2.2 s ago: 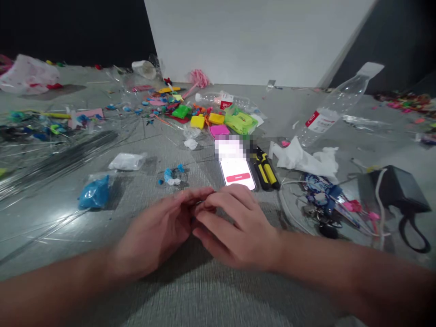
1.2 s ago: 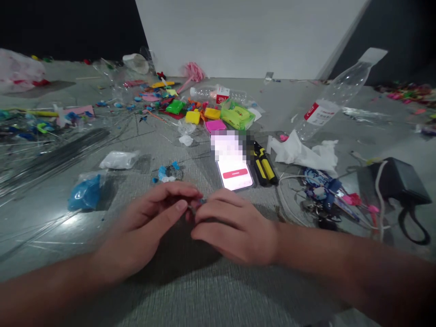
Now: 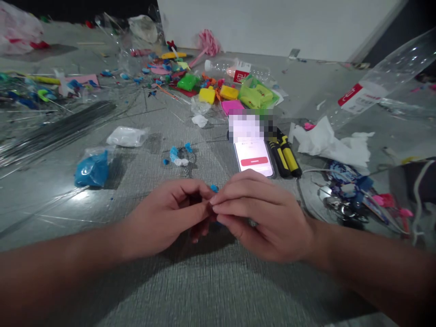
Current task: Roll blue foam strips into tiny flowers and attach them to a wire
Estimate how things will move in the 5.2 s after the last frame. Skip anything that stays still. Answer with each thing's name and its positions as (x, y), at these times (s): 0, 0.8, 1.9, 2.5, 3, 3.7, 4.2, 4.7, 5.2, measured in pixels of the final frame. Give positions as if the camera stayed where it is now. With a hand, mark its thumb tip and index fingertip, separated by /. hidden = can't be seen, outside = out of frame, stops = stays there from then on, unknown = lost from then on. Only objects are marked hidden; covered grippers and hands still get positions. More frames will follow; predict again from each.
small blue foam flower: hidden hidden (218, 220) hidden hidden (214, 202) (220, 222) (222, 223) (224, 236)
blue foam petal: (217, 215) (217, 217) hidden (220, 205) (229, 207) (243, 212) (230, 234) (228, 229) hidden
left hand: (220, 206)/(215, 213) (218, 219)/(215, 222) (219, 207)/(216, 218) (206, 207)/(207, 208) (206, 232)/(227, 215) (211, 213)/(215, 204) (215, 228)/(218, 220) (219, 229)/(219, 217) (225, 243)/(226, 236)
right hand: (224, 217)/(216, 218) (225, 219)/(221, 220) (232, 212)/(226, 207) (224, 208)/(218, 200) (226, 205)/(222, 207) (241, 219)/(245, 222) (235, 241)/(241, 245) (233, 235)/(236, 242) (232, 250)/(263, 258)

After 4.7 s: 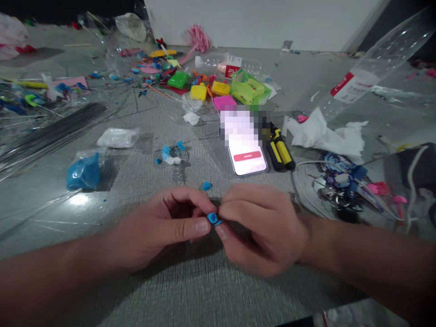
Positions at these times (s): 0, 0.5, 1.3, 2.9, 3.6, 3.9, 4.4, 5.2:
small blue foam flower: (213, 218) (214, 231) (216, 235) (212, 218) stops
small blue foam lump: (206, 185) (206, 185) (206, 185) (206, 185) (206, 194) (208, 196) (207, 195) (206, 192)
left hand: (209, 225)/(210, 213) (214, 238)/(216, 231) (214, 245)/(222, 236) (206, 214)/(211, 206) (204, 201)/(208, 192) (207, 202)/(209, 197) (206, 203)/(210, 196) (201, 200)/(209, 192)
right hand: (222, 229)/(226, 236) (222, 244)/(252, 250) (217, 246)/(247, 255) (227, 189)/(254, 209) (228, 202)/(220, 199) (215, 207)/(210, 198) (216, 202)/(212, 201) (226, 193)/(221, 193)

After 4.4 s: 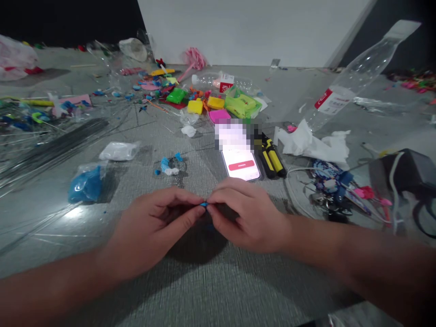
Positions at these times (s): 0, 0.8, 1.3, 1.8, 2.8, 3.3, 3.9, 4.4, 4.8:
left hand: (203, 211)/(206, 205) (199, 209)/(206, 201) (197, 216)/(209, 204) (193, 211)/(204, 192) (209, 208)/(207, 218) (209, 213)/(205, 222) (209, 214)/(205, 226) (210, 224)/(199, 235) (210, 222)/(208, 234)
right hand: (213, 210)/(208, 210) (222, 201)/(217, 201) (217, 193)/(209, 192) (218, 189)/(207, 189) (216, 190)/(209, 190) (206, 219)/(198, 217) (208, 219)/(198, 217) (205, 223)/(205, 217) (210, 197)/(210, 207)

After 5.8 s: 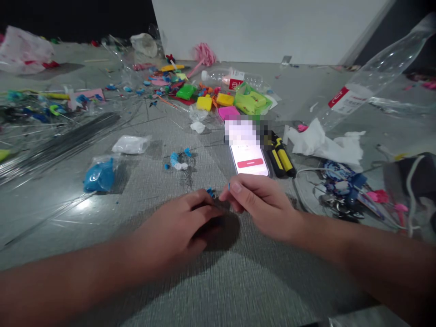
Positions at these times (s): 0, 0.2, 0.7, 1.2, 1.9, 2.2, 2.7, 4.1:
small blue foam flower: hidden hidden (200, 218) (213, 221) (216, 221) (218, 221) (217, 214) (217, 234)
blue foam petal: (230, 185) (231, 184) (262, 280) (227, 229) (224, 221) (225, 221) hidden hidden
left hand: (211, 228)/(226, 217) (209, 229)/(226, 222) (203, 221)/(204, 214) (212, 227)/(212, 216) (211, 230)/(211, 216) (214, 230)/(214, 214) (218, 226)/(218, 210) (217, 241)/(234, 232)
right hand: (230, 187)/(222, 204) (231, 183)/(223, 204) (259, 269)/(238, 258) (225, 236)/(225, 245) (224, 226)/(220, 242) (224, 227)/(217, 241) (224, 224)/(228, 246) (216, 267)/(237, 249)

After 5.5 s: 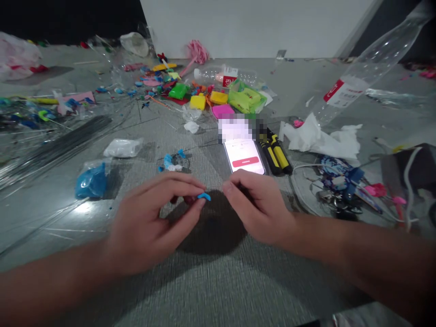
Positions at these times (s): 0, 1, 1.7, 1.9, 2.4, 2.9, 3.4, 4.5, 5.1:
left hand: (200, 201)/(204, 194) (208, 204)/(209, 201) (205, 205)/(208, 195) (202, 204)/(205, 195) (205, 209)/(211, 206) (204, 213)/(218, 201) (200, 213)/(213, 204) (194, 199)/(193, 194) (196, 202)/(200, 195)
right hand: (225, 187)/(233, 203) (215, 206)/(211, 209) (228, 192)/(226, 201) (221, 190)/(217, 188) (213, 199)/(220, 198) (224, 202)/(222, 201) (218, 193)/(216, 193) (213, 195)/(204, 192) (216, 200)/(208, 200)

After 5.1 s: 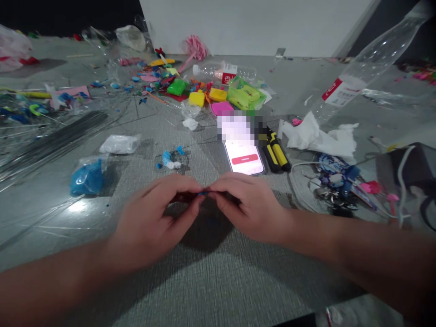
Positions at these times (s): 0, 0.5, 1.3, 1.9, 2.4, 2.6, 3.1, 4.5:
right hand: (216, 196)/(208, 196) (211, 195)/(205, 193) (215, 189)/(208, 186) (217, 188)/(210, 185) (221, 185)/(218, 194) (216, 190)/(212, 189) (218, 183)/(213, 185) (214, 191)/(211, 189)

